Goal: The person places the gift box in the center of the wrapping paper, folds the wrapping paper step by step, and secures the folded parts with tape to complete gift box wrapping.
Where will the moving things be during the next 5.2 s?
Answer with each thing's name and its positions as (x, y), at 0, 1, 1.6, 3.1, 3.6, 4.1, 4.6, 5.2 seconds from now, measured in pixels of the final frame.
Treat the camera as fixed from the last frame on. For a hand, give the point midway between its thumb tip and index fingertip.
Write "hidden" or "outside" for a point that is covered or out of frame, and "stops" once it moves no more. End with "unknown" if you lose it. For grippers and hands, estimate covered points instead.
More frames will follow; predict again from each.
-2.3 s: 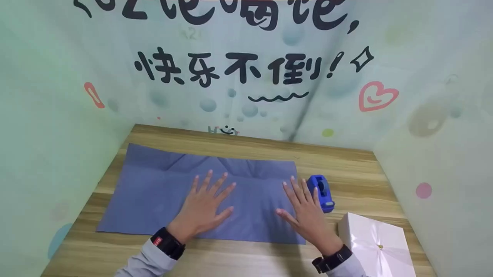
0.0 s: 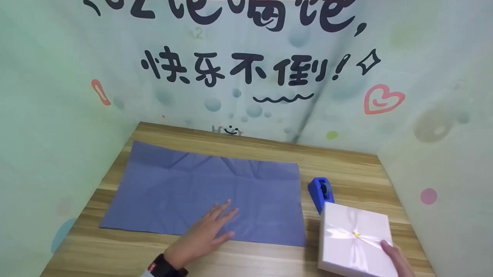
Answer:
blue wrapping paper: (208, 195) (208, 195) (208, 195) (246, 214) (249, 215) (240, 215) (228, 214) (220, 212)
pale pink gift box with ribbon: hidden (243, 201) (208, 183) (246, 204) (253, 206) (253, 206) (253, 206) (229, 208)
left hand: (234, 215) (218, 194) (187, 179) (222, 201) (268, 230) (281, 249) unknown

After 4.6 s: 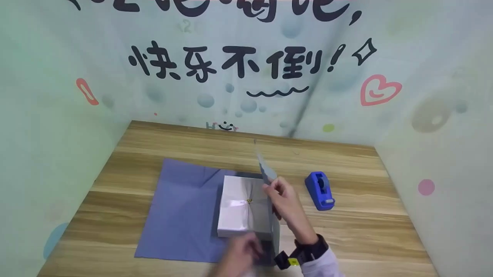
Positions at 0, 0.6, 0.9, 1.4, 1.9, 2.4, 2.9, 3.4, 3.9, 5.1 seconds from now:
blue wrapping paper: (223, 213) (216, 211) (216, 211) (216, 212) (216, 212) (217, 211) (217, 212) (223, 208) (244, 209) (264, 208)
pale pink gift box with ribbon: (247, 205) (225, 206) (223, 207) (222, 205) (222, 205) (222, 204) (222, 204) (222, 204) hidden hidden
right hand: (266, 184) (232, 195) (225, 199) (241, 202) (258, 204) (242, 207) (241, 210) (245, 209) (256, 202) (288, 197)

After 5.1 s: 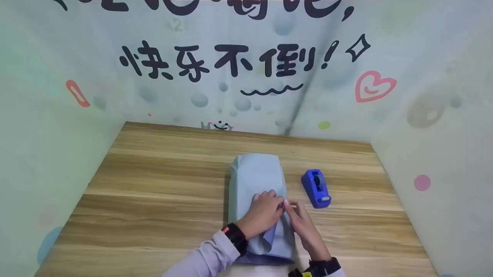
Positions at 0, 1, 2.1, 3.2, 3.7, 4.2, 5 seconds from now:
blue wrapping paper: (260, 208) (265, 213) (253, 209) stops
left hand: (282, 203) (237, 192) (227, 192) (227, 187) (238, 186) (254, 189) (258, 207)
right hand: (284, 196) (282, 202) (276, 200) (275, 190) (274, 192) (273, 196) (281, 195)

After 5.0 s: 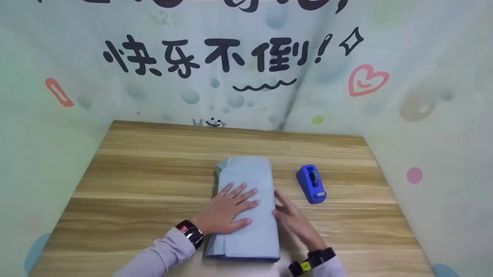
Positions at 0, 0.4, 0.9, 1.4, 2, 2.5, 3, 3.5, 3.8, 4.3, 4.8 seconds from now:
strip of clear tape: hidden hidden hidden hidden (321, 188) (321, 194) (322, 199) (323, 200) (324, 199) (329, 199) (285, 199)
right hand: (276, 193) (317, 184) (315, 186) (315, 185) (325, 178) (326, 184) (324, 192) (322, 192) (324, 192) (329, 189) (285, 186)

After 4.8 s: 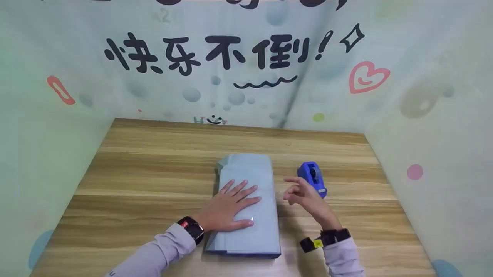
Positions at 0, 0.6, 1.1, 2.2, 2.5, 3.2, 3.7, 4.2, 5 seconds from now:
blue wrapping paper: (245, 205) (245, 205) (245, 204) (245, 203) (245, 204) (249, 187) (251, 182) stops
strip of clear tape: (286, 195) (274, 194) (273, 194) (274, 195) hidden hidden hidden hidden hidden
right hand: (286, 183) (272, 184) (273, 181) (273, 192) (275, 204) (264, 188) (266, 185) (269, 186) (276, 203)

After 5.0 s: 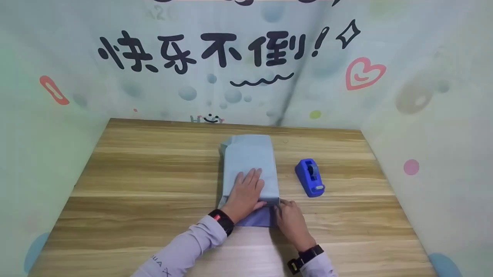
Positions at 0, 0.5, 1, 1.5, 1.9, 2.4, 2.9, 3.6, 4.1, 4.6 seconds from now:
right hand: (274, 200) (272, 212) (261, 204) (267, 202) (273, 206) (274, 209) (267, 204) (262, 207) (260, 213) (259, 218)

